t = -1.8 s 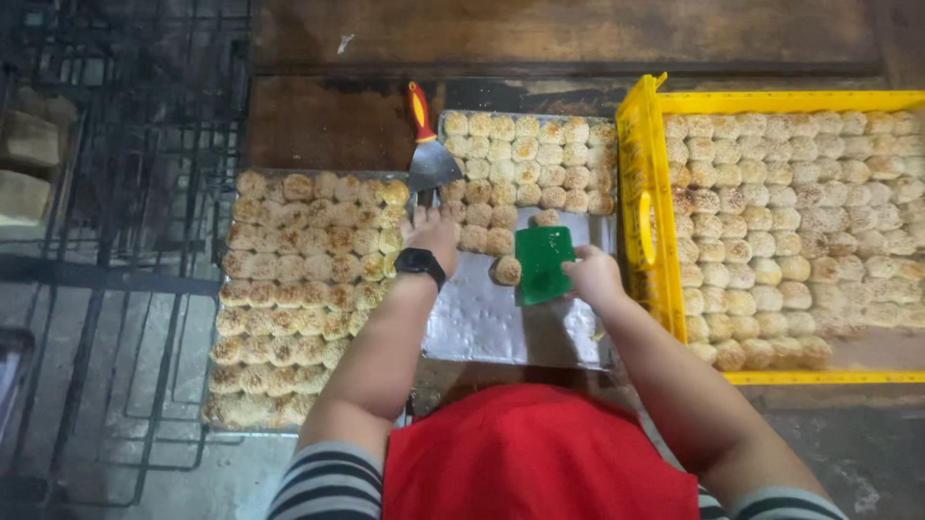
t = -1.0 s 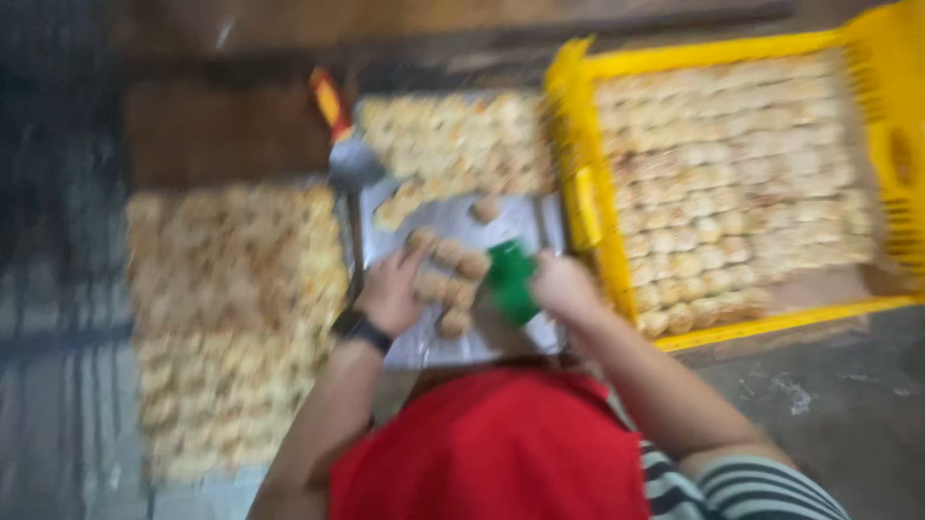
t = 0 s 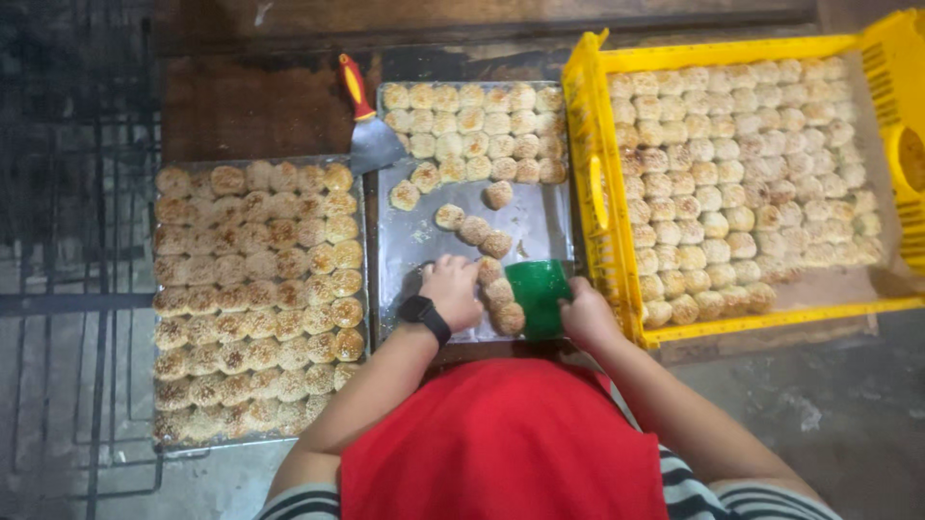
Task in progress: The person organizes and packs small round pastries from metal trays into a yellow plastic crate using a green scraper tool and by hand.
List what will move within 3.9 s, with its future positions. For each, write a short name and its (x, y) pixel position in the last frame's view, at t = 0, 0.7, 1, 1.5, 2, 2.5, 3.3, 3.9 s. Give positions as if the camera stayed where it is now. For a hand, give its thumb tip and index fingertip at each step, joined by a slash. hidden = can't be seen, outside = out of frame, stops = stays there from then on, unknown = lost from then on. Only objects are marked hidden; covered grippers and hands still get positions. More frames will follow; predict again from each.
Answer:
green plastic scraper: (535, 299) (527, 299) (610, 287) (850, 225) (775, 258) (859, 228) (722, 225) (437, 238)
row of three sesame pastries: (499, 295) (535, 298) (631, 288) (879, 226) (808, 277) (794, 269) stops
round sesame pastry: hidden hidden hidden (454, 318) (454, 318) (454, 318) (411, 309) (403, 315)
round sesame pastry: (496, 244) (496, 244) (496, 244) (496, 244) (496, 244) (496, 244) (496, 244) (443, 246)
left hand: (475, 302)/(478, 268) (511, 329)/(513, 248) (517, 313)/(505, 263) (629, 306)/(625, 268) (663, 308)/(654, 272) (680, 298)/(666, 263) (417, 321)/(398, 295) (401, 338)/(386, 313)
right hand: (561, 298)/(568, 279) (557, 301)/(545, 288) (658, 296)/(640, 275) (912, 223)/(878, 211) (812, 244)/(793, 237) (895, 228)/(884, 224) (761, 224)/(751, 226) (463, 232)/(452, 225)

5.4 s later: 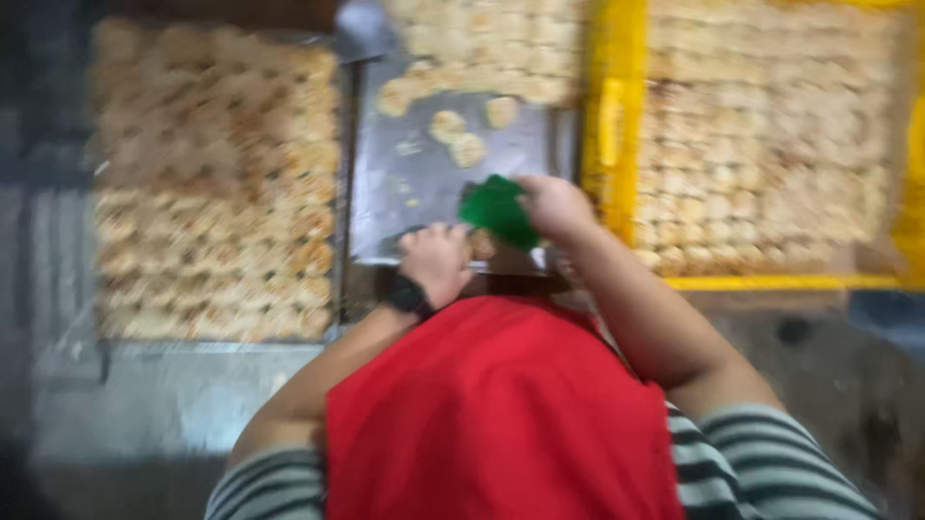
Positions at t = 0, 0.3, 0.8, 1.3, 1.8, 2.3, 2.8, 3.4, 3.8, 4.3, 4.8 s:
green plastic scraper: (499, 209) (537, 197) (568, 189) stops
round sesame pastry: hidden (491, 243) (489, 239) outside (924, 262) stops
round sesame pastry: (481, 246) (518, 240) hidden hidden hidden hidden hidden hidden hidden hidden hidden
left hand: (472, 270)/(460, 230) (486, 257)/(468, 203) (442, 270)/(414, 225) (499, 250)/(463, 206) (600, 239)/(577, 189) (713, 264)/(716, 224) (762, 200)/(768, 179) (683, 264)/(704, 237) (673, 257)/(697, 235) (672, 256)/(684, 242) (685, 255)/(693, 245)
right hand: (520, 198)/(517, 179) (526, 229)/(535, 206) (499, 255)/(505, 231) (900, 252)/outside outside (756, 263)/(762, 214) (746, 308)/(796, 235) (719, 277)/(710, 264) (715, 277)/(709, 260) (679, 283)/(680, 274) (757, 265)/(754, 257)

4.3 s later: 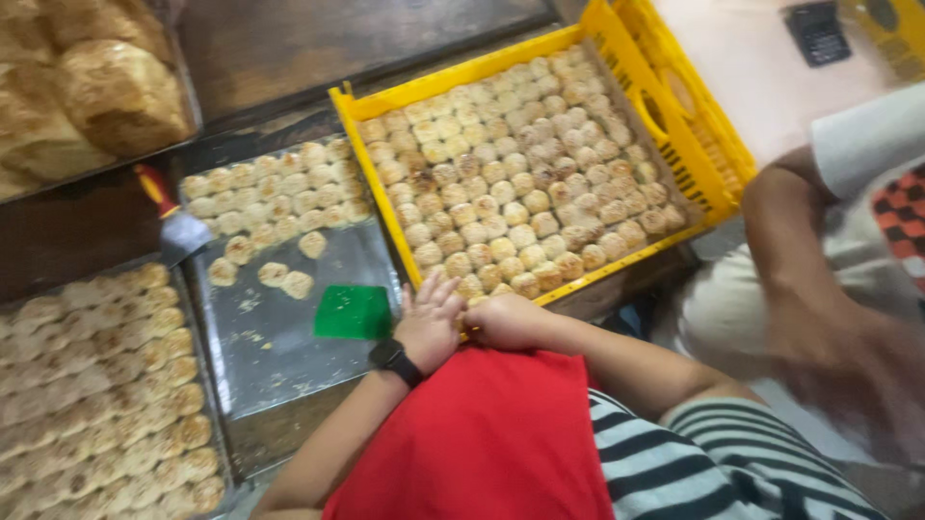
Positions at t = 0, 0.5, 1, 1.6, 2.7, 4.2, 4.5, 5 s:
left hand: (455, 321)/(461, 305) (454, 318)/(462, 306) (451, 321)/(458, 305) (432, 238)/(410, 197) (412, 227)/(400, 215) (443, 231)/(432, 212) (615, 265)/(620, 249) (585, 251)/(582, 247)
right hand: (471, 341)/(472, 332) (517, 297)/(518, 290) (571, 267)/(566, 258) (601, 279)/(595, 265) (677, 249)/(678, 225) (625, 254)/(625, 224) (583, 287)/(573, 246) (567, 308)/(555, 283)

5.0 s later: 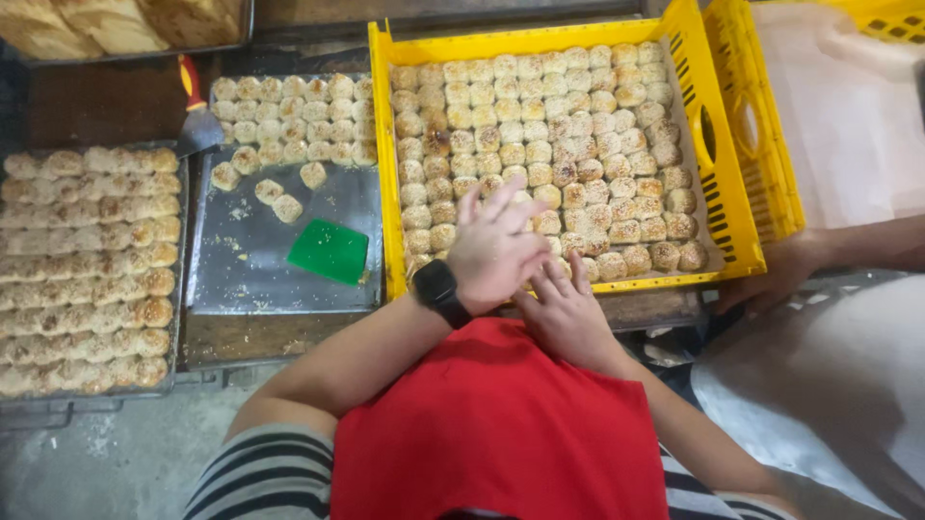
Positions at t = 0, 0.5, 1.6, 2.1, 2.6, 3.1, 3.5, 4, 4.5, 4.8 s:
left hand: (543, 259)/(542, 254) (555, 276)/(558, 270) (482, 228)/(472, 222) (442, 205)/(437, 172) (437, 199)/(436, 179) (436, 191)/(436, 175) (436, 188)/(440, 168) stops
right hand: (523, 314)/(517, 284) (527, 319)/(517, 302) (652, 257)/(658, 235) (716, 241)/(731, 228) (713, 243)/(720, 237) (697, 243)/(701, 237) (695, 239)/(699, 233) (692, 240)/(697, 233) (694, 241)/(698, 234) (702, 238)/(704, 235)

